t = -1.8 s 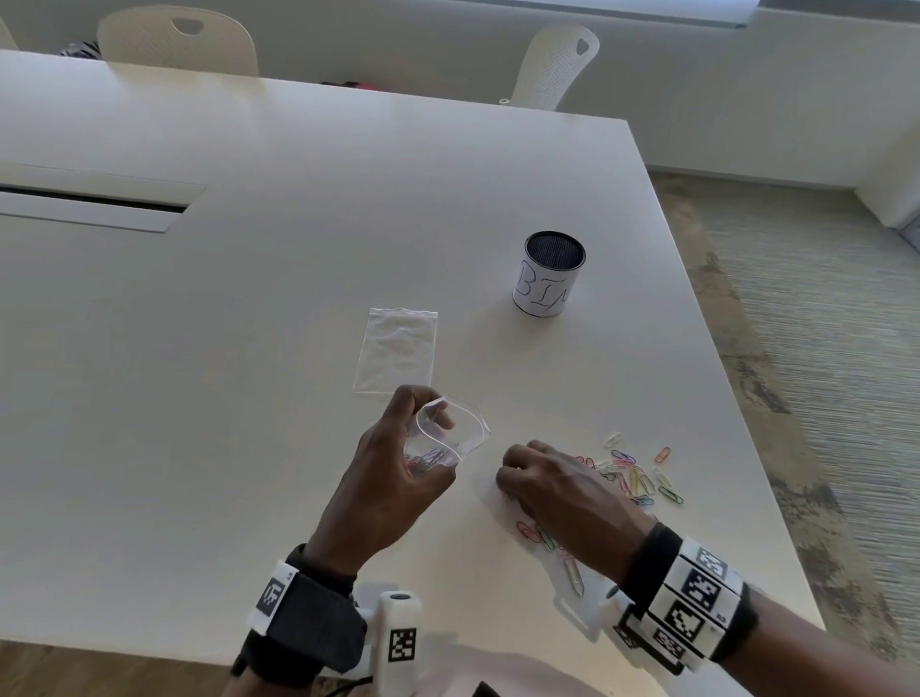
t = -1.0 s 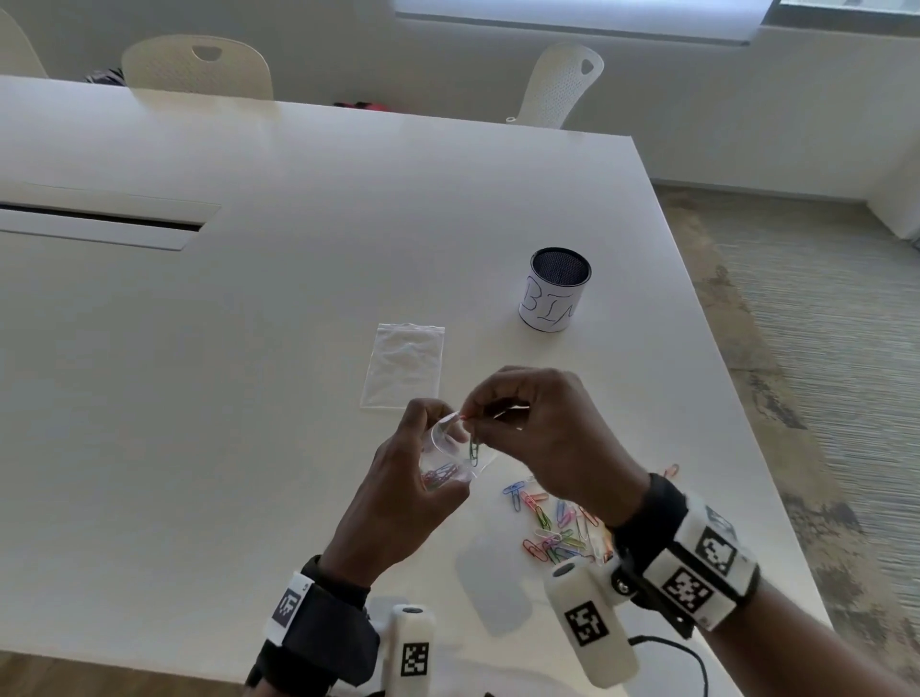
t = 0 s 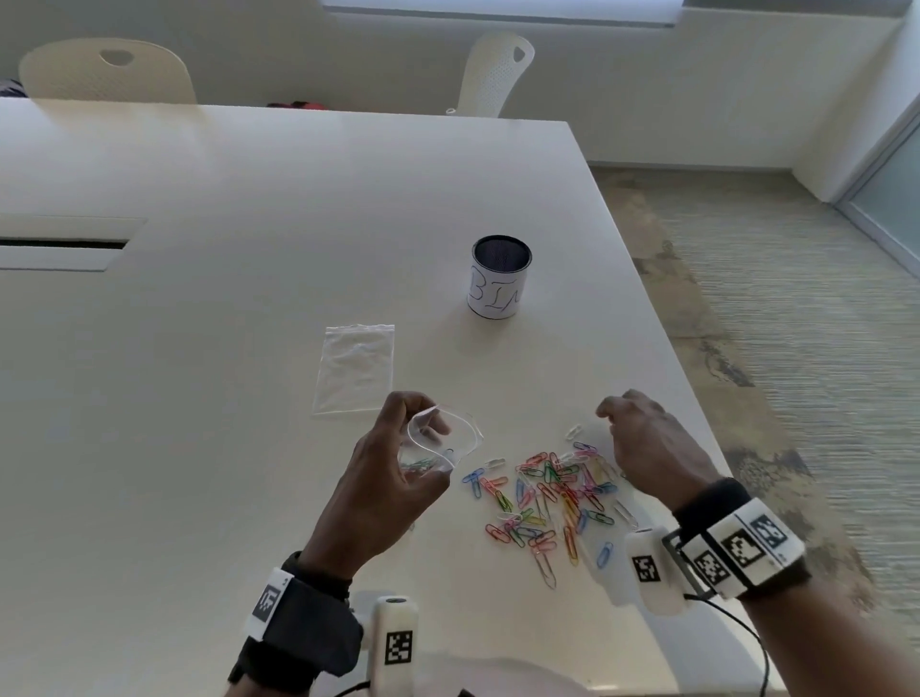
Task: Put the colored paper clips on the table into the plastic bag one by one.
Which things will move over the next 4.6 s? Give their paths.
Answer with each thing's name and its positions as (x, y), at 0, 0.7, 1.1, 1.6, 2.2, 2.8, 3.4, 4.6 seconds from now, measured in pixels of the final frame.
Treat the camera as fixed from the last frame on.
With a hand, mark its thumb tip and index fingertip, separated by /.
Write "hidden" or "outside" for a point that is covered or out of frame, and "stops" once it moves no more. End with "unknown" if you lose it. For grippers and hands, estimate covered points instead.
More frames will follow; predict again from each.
small bunch of colored paper clips: hidden hidden (522, 477) (528, 435) (437, 436) hidden hidden hidden
left hand: (445, 467)/(432, 424) (453, 473)/(442, 430) (453, 471)/(444, 429) (448, 475)/(440, 430) (445, 475)/(441, 426) (444, 473)/(442, 416) (455, 480)/(451, 424) (454, 469)/(450, 417)
right hand: (619, 426)/(598, 410) (521, 519)/(521, 440) (524, 472)/(523, 479) (533, 446)/(531, 437) (437, 441)/(423, 435) (539, 388)/(531, 384) (599, 490)/(597, 476) (534, 480)/(533, 471)

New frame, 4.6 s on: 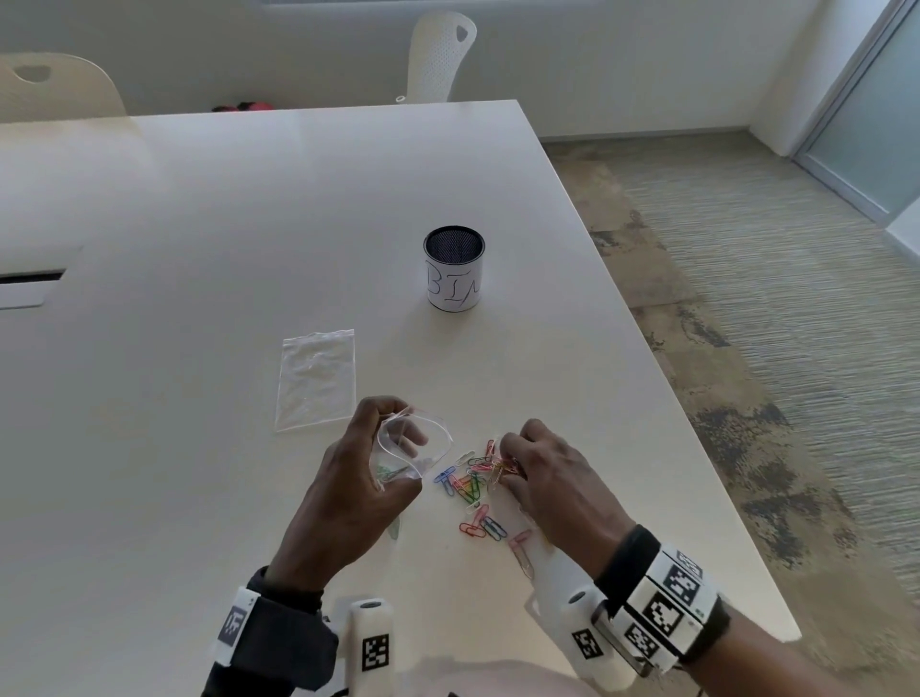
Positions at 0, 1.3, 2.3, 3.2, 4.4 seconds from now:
small bunch of red paper clips: (506, 467) (445, 415) hidden hidden hidden
small bunch of colored paper clips: hidden hidden hidden (460, 487) (408, 453)
right hand: (503, 472)/(502, 462) (446, 409)/(440, 399) (464, 377)/(456, 373) (462, 511)/(449, 472) (415, 448)/(404, 439)

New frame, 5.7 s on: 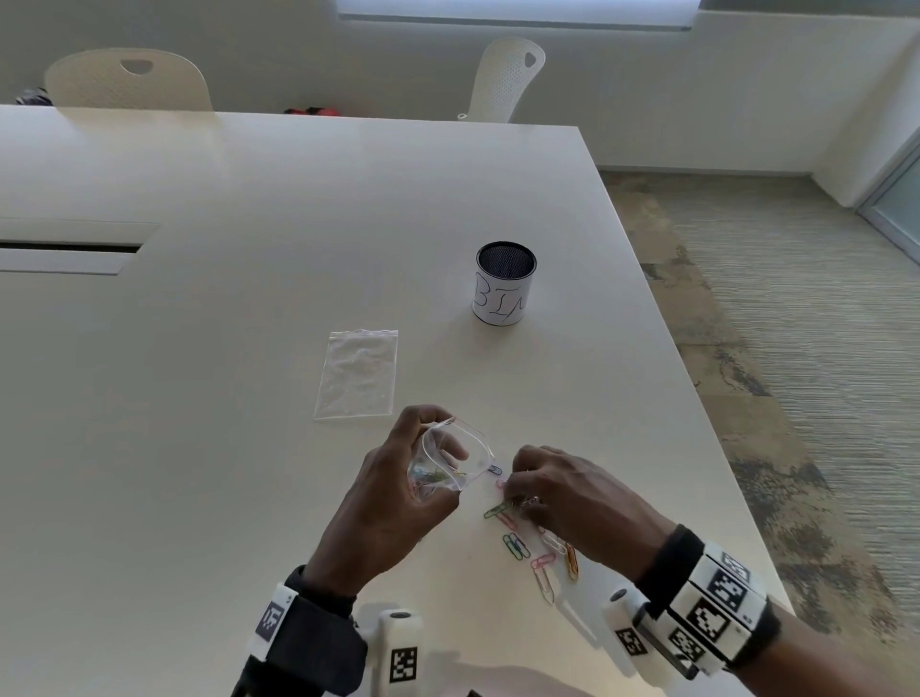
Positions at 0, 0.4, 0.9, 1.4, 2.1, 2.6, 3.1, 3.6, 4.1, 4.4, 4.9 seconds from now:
small bunch of colored paper clips: (510, 496) (525, 475) (458, 446) hidden hidden hidden hidden hidden hidden hidden hidden
small bunch of paper clips, some orange: hidden hidden hidden hidden (515, 496) (508, 490) (501, 491) (530, 457) (448, 449) hidden hidden
right hand: (511, 508)/(500, 500) (529, 482)/(518, 475) (461, 453)/(451, 446) (536, 436)/(528, 427) (532, 586)/(551, 498) (493, 540)/(500, 451) (522, 487)/(512, 499) (539, 463)/(534, 459) (455, 443)/(448, 451) (468, 418)/(459, 416) (506, 535)/(495, 458)

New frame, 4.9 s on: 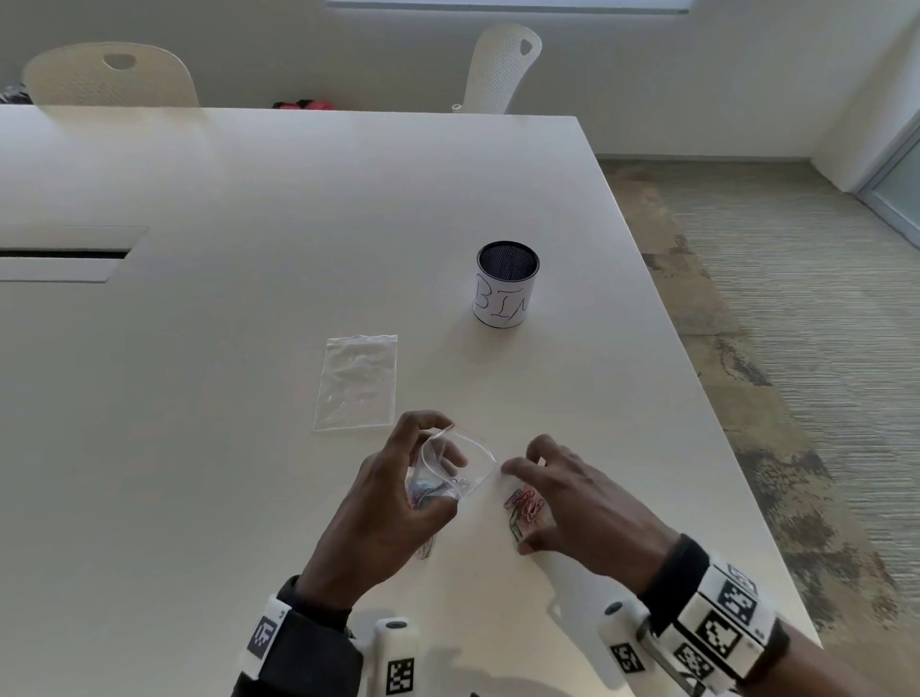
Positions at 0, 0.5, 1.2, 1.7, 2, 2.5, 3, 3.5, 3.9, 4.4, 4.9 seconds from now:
small bunch of red and green paper clips: (523, 510) (510, 508) (529, 445) (455, 456) hidden hidden hidden hidden hidden hidden hidden
small bunch of pink and yellow paper clips: hidden hidden (539, 514) (539, 514) (539, 514) (535, 504) (530, 498) (525, 509) (540, 476) (457, 464) hidden
right hand: (514, 550)/(501, 469) (533, 504)/(520, 525) (537, 439)/(532, 427) (474, 443)/(460, 439) (511, 420)/(504, 419) (537, 529)/(533, 465) (520, 495)/(519, 464) (525, 497)/(531, 505) (544, 464)/(535, 464) (464, 451)/(463, 450) (463, 444)/(457, 439)

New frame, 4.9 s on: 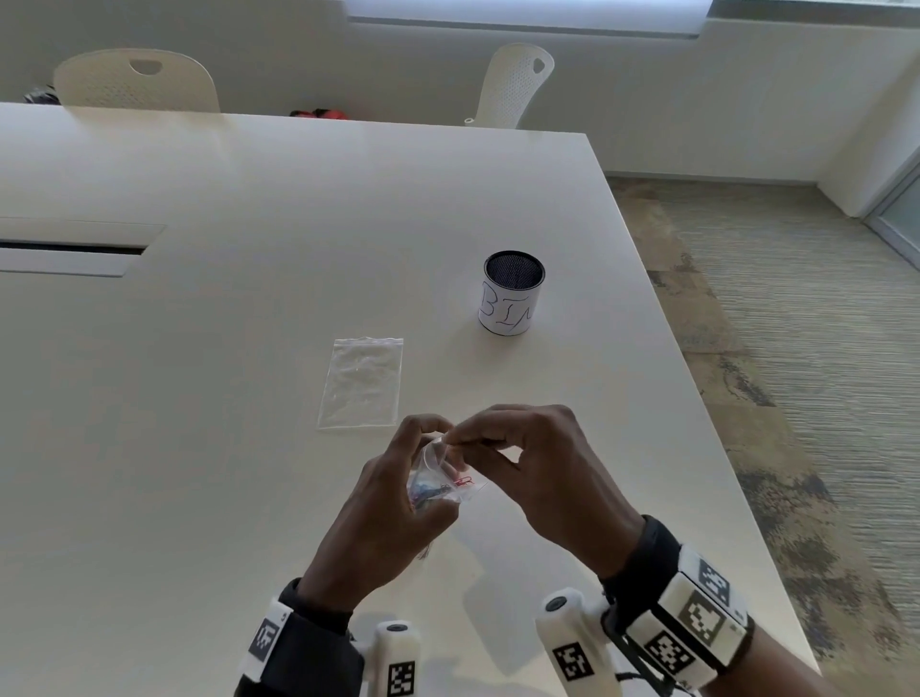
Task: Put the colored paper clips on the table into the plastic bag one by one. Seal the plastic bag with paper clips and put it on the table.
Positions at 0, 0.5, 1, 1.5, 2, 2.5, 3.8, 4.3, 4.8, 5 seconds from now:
clear zip plastic bag: (440, 476) (450, 472) (446, 473) (446, 473) (453, 474) (449, 474) (434, 477) (456, 476) (469, 467) (464, 477)
left hand: (455, 500)/(452, 435) (456, 498)/(455, 436) (450, 498)/(450, 437) (450, 501)/(451, 436) (457, 499)/(458, 438) (458, 497)/(451, 435) (454, 495)/(467, 427) (431, 472)/(412, 468) (449, 453)/(441, 428) (472, 464)/(466, 444)
right hand: (464, 444)/(459, 439) (534, 490)/(531, 475) (544, 466)/(544, 469) (500, 440)/(489, 436) (543, 484)/(542, 484) (540, 484)/(537, 483) (456, 471)/(463, 483) (499, 464)/(496, 464) (513, 453)/(524, 444) (481, 491)/(487, 426)

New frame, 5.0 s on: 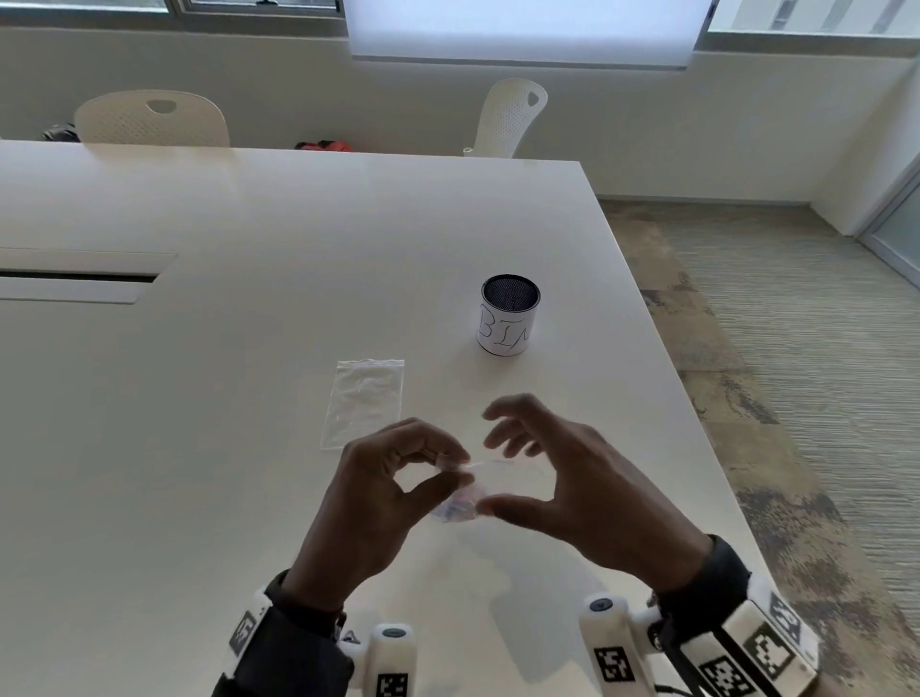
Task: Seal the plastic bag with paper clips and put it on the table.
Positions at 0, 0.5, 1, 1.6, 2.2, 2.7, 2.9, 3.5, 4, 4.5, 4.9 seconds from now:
clear zip plastic bag: (461, 493) (467, 494) (487, 485) (488, 479) (487, 475) (490, 477) (491, 479) (494, 482) (488, 471) stops
left hand: (469, 480)/(463, 460) (474, 519)/(474, 490) (474, 466)/(478, 459) (486, 450)/(488, 444) (495, 445)/(497, 438) (495, 449)/(499, 447) (491, 447)/(497, 453) (497, 451)/(499, 455) (474, 445)/(470, 449) (475, 452)/(467, 456) (477, 451)/(478, 446)
right hand: (478, 506)/(483, 443) (479, 463)/(479, 464) (505, 460)/(515, 450) (517, 450)/(520, 452) (517, 444)/(522, 440) (528, 445)/(525, 450) (520, 449)/(521, 454) (519, 451)/(524, 457) (526, 433)/(532, 443) (502, 443)/(521, 446) (497, 471)/(505, 427)

